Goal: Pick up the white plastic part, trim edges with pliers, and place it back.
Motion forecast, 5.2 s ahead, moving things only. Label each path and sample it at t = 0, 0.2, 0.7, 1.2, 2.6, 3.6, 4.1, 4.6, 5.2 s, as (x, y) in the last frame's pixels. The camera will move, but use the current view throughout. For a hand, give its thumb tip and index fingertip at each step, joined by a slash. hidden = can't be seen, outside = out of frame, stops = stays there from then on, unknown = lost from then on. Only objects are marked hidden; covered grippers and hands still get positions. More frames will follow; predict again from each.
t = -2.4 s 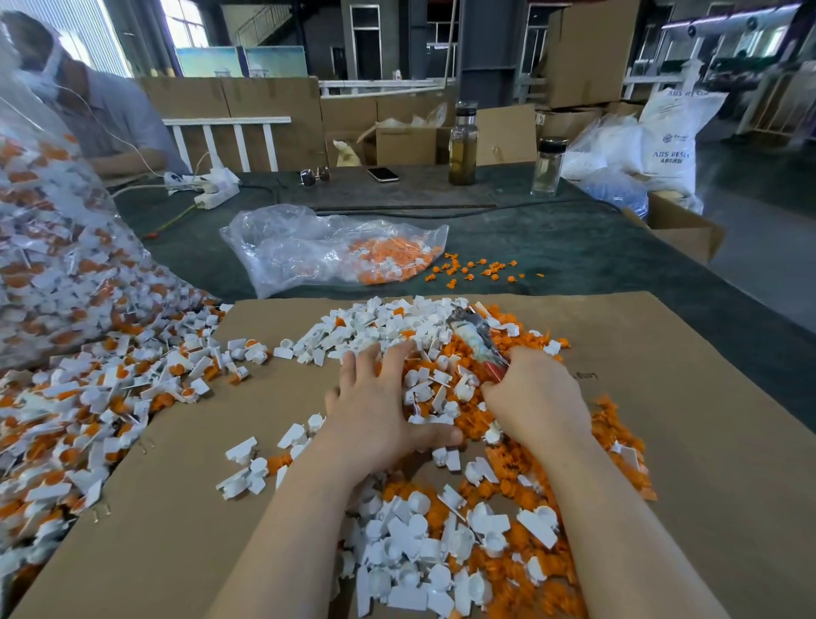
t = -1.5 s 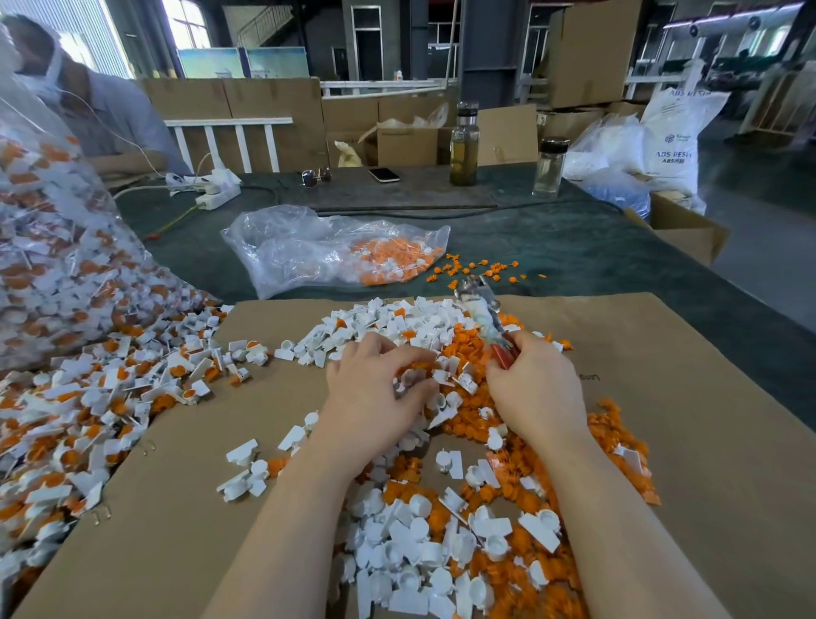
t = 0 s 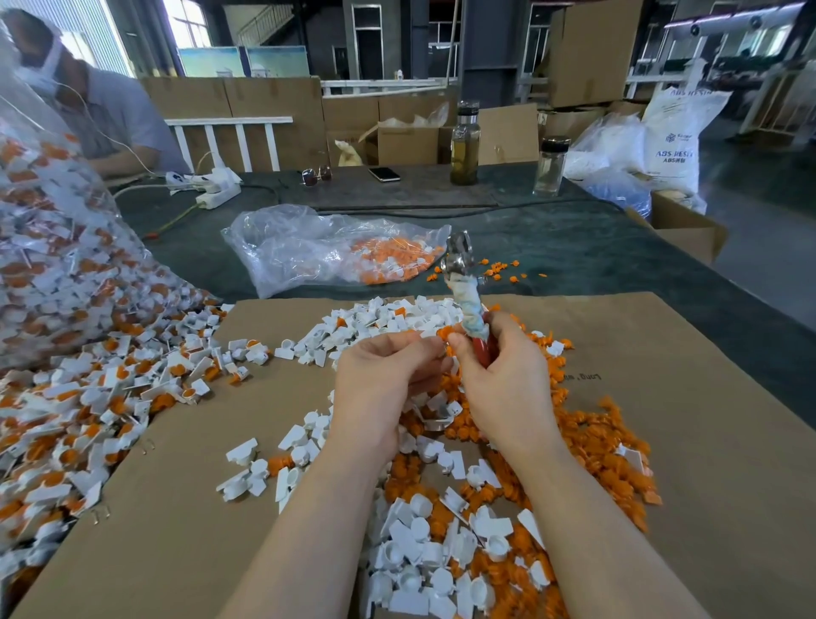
pliers with taped red handles: (467, 296) (471, 293) (464, 291) (451, 300) (425, 341) (491, 322) (469, 349) (464, 352) (473, 319)
white plastic part: (425, 337) (434, 331) (434, 330) (425, 334) (380, 310) hidden hidden hidden hidden
small orange plastic insert: (446, 332) (450, 328) (448, 329) (437, 334) (388, 313) hidden hidden hidden hidden
left hand: (442, 340)/(438, 340) (444, 339)/(437, 337) (443, 338)/(438, 336) (432, 332)/(426, 338) (378, 317)/(381, 320) (217, 333)/(217, 333) (396, 371)/(386, 346) (423, 371)/(419, 356) (399, 338)/(412, 321)
right hand: (448, 330)/(459, 330) (453, 328)/(464, 327) (448, 332)/(458, 324) (444, 342)/(444, 331) (440, 387)/(436, 387) (498, 354)/(503, 367) (479, 377)/(491, 365) (479, 379)/(490, 379) (473, 347)/(480, 343)

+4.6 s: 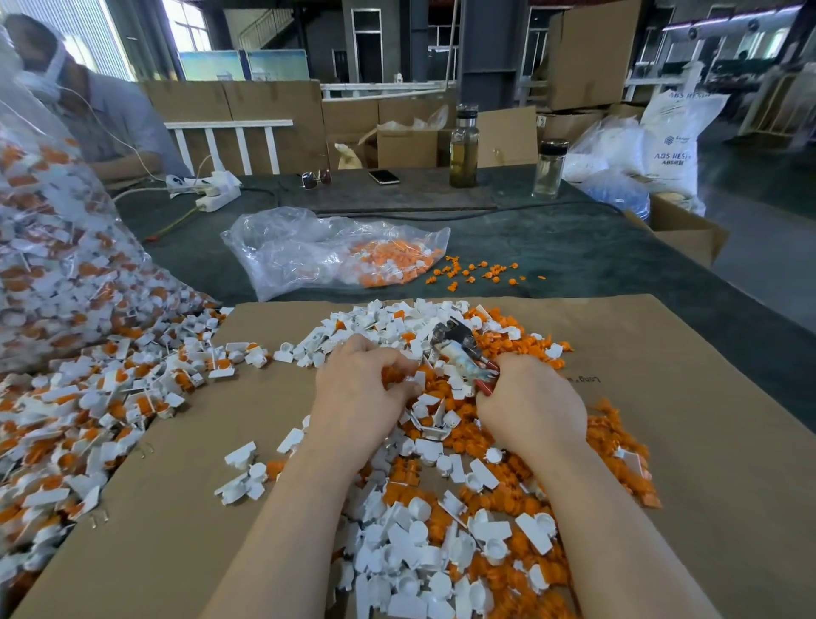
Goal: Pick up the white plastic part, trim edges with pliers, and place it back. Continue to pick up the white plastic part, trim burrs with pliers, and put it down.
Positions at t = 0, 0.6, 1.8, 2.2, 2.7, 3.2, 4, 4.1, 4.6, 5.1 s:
pliers with taped red handles: (463, 355) (471, 322) (460, 304) (466, 297) (460, 302) (459, 297) (458, 298) (460, 297) (458, 299) (434, 340)
white plastic part: hidden (399, 341) (423, 333) (431, 332) (431, 333) (418, 327) (425, 329) (429, 329) (425, 330) (380, 311)
small orange plastic insert: hidden hidden (437, 337) (445, 334) (445, 335) (430, 327) (435, 330) (435, 331) (435, 332) (393, 312)
left hand: (422, 374)/(418, 359) (398, 341)/(411, 324) (427, 338)/(426, 339) (437, 335)/(433, 331) (441, 336)/(438, 333) (425, 328)/(421, 330) (430, 330)/(423, 331) (433, 330)/(427, 332) (427, 330)/(423, 331) (388, 317)/(388, 317)
right hand: (478, 381)/(489, 381) (472, 350)/(479, 346) (440, 336)/(448, 328) (447, 335)/(459, 333) (445, 337)/(452, 337) (446, 340)/(446, 331) (439, 333)/(449, 340) (439, 333)/(451, 338) (440, 338)/(448, 341) (426, 392)/(428, 370)

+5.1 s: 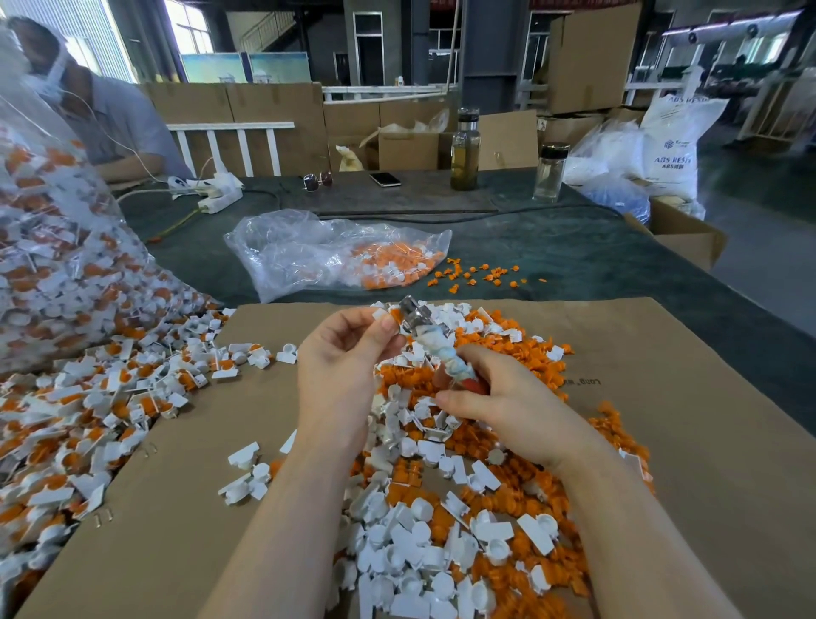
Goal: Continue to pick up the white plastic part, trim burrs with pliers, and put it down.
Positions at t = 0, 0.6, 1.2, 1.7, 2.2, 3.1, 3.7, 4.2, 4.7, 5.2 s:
pliers with taped red handles: (436, 342) (428, 343) (461, 302) (464, 302) (434, 343) (426, 343) (486, 339) (456, 362) (443, 366) (469, 330)
white plastic part: (383, 313) (377, 311) (430, 335) (431, 335) (383, 318) (361, 313) hidden hidden hidden hidden
small orange plastic insert: (395, 314) (389, 311) (442, 336) (442, 336) (395, 316) (373, 311) hidden hidden hidden hidden
left hand: (390, 319)/(390, 319) (384, 317)/(384, 315) (435, 336)/(430, 337) (435, 337)/(433, 336) (390, 321)/(389, 323) (369, 320)/(367, 317) (217, 367)/(222, 354) (376, 349)/(370, 345) (404, 376)/(392, 372) (407, 390)/(413, 381)
right hand: (428, 393)/(430, 372) (428, 392)/(428, 386) (442, 337)/(453, 347) (443, 335)/(452, 349) (424, 392)/(429, 380) (429, 383)/(432, 387) (494, 369)/(505, 386) (455, 394)/(479, 393) (455, 394)/(470, 397) (454, 364)/(470, 377)

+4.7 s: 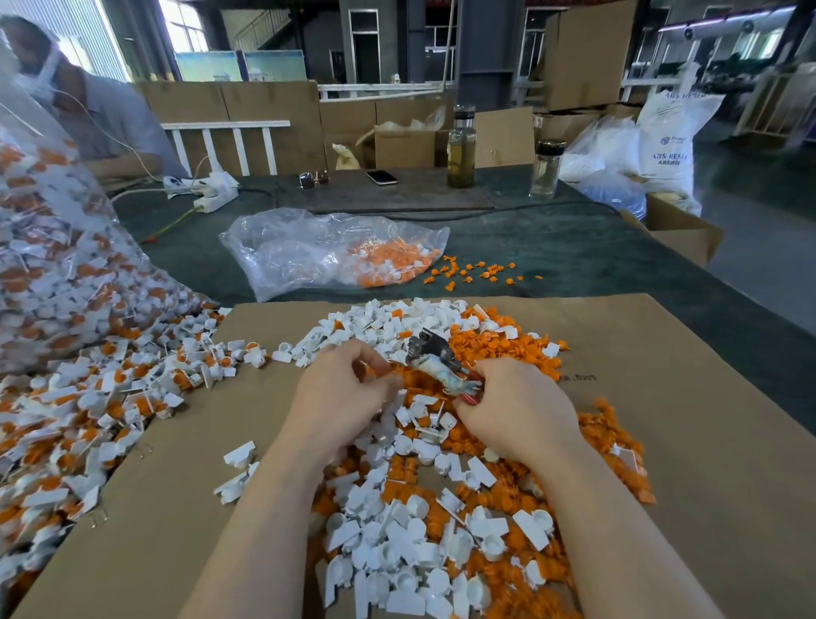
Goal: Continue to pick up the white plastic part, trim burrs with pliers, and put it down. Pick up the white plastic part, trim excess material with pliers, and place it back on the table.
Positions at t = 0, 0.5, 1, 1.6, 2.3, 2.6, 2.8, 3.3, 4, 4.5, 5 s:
pliers with taped red handles: (440, 364) (466, 327) (467, 309) (475, 303) (488, 297) (486, 294) (470, 298) (475, 296) (455, 304) (461, 317) (439, 339)
white plastic part: hidden hidden (433, 345) (428, 347) (421, 337) (419, 327) (423, 328) (435, 326) (431, 333) (392, 318) (383, 312)
small orange plastic insert: hidden hidden hidden hidden hidden (447, 328) (441, 330) (449, 327) (444, 335) (406, 318) (397, 311)
left hand: (400, 374)/(388, 369) (404, 387)/(410, 379) (432, 342)/(433, 346) (446, 357)/(450, 334) (439, 339)/(437, 325) (428, 333)/(423, 330) (430, 337)/(425, 334) (443, 333)/(445, 321) (442, 339)/(441, 335) (401, 322)/(396, 319) (392, 317)/(389, 314)
right hand: (452, 391)/(467, 394) (451, 361)/(467, 374) (437, 348)/(459, 355) (439, 333)/(446, 340) (448, 335)/(455, 333) (449, 328)/(458, 327) (442, 331)/(456, 329) (448, 331)/(463, 328) (444, 343)/(453, 338) (447, 367)/(441, 359) (433, 396)/(430, 387)

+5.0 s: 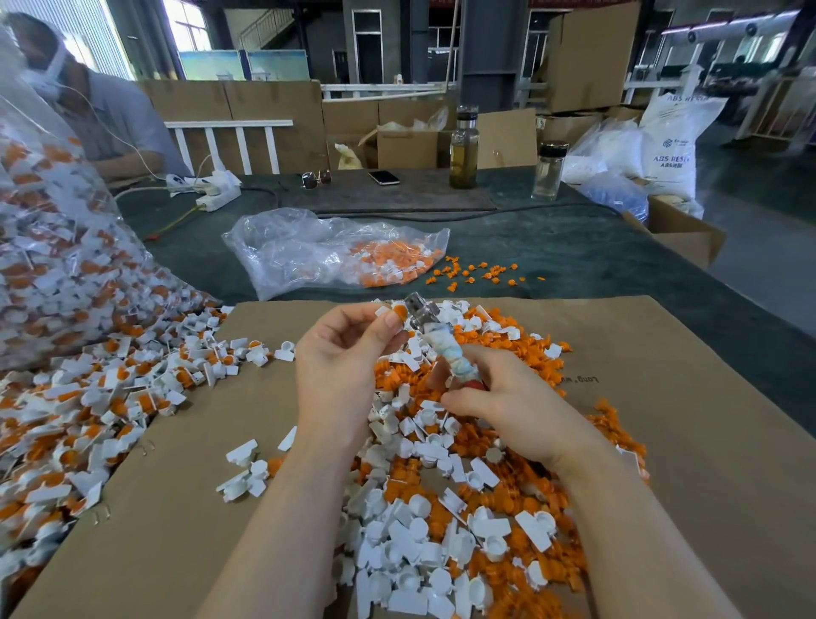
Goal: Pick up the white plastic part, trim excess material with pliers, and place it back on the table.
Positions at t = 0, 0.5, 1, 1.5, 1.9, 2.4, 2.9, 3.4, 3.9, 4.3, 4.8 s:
pliers with taped red handles: (441, 340) (430, 343) (441, 338) (468, 338) (444, 366) (445, 351) (467, 320) (472, 305) stops
white plastic part: (385, 311) (382, 309) (336, 320) hidden hidden hidden hidden hidden hidden hidden hidden
white plastic part: hidden hidden hidden hidden hidden (360, 380) (402, 339) (420, 337) (433, 335) (436, 331) (440, 336)
small orange plastic insert: (399, 311) (394, 313) (329, 313) hidden hidden hidden hidden hidden hidden hidden hidden
small orange plastic insert: hidden hidden hidden hidden hidden hidden hidden (443, 344) (452, 331) stops
left hand: (394, 317)/(391, 314) (391, 318)/(389, 314) (335, 321)/(340, 322) (229, 352)/(238, 343) (270, 323)/(271, 325) (366, 371)/(356, 371) (408, 341)/(401, 341) (430, 344)/(428, 341) (441, 347)/(436, 341) (444, 339)/(439, 335) (448, 340)/(447, 337)
right hand: (435, 396)/(431, 387) (440, 394)/(425, 392) (447, 382)/(441, 373) (462, 369)/(476, 372) (445, 398)/(459, 391) (442, 381)/(458, 375) (457, 359)/(454, 349) (445, 341)/(449, 332) (450, 331)/(461, 333) stops

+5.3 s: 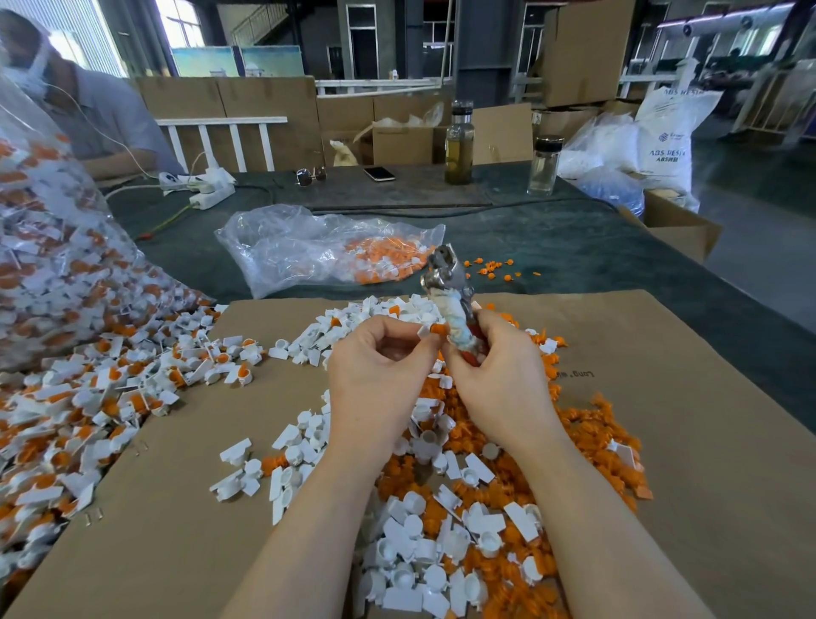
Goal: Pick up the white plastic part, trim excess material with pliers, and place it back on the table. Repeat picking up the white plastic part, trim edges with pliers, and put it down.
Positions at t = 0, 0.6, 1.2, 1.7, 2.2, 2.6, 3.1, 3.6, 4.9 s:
pliers with taped red handles: (451, 301) (445, 335) (448, 310) (445, 329) (431, 342) (428, 342) (443, 328) (466, 337) (436, 370)
white plastic part: (425, 331) (388, 320) (425, 338) (389, 320) (386, 307) (382, 306) (332, 319) (233, 341) hidden
small orange plastic insert: (439, 329) (400, 329) (439, 338) (403, 321) (396, 313) (393, 311) (322, 318) hidden hidden
left hand: (436, 331)/(429, 331) (397, 318)/(394, 321) (426, 336)/(422, 341) (395, 322)/(394, 323) (390, 316)/(391, 319) (389, 316)/(390, 319) (325, 325)/(331, 322) (213, 382)/(225, 370) (353, 359)/(364, 352)
right hand: (440, 341)/(447, 336) (437, 384)/(437, 374) (433, 343)/(443, 332) (431, 368)/(437, 358) (425, 387)/(424, 382) (434, 389)/(427, 386) (444, 366)/(446, 367) (465, 366)/(481, 375) (448, 395)/(456, 385)

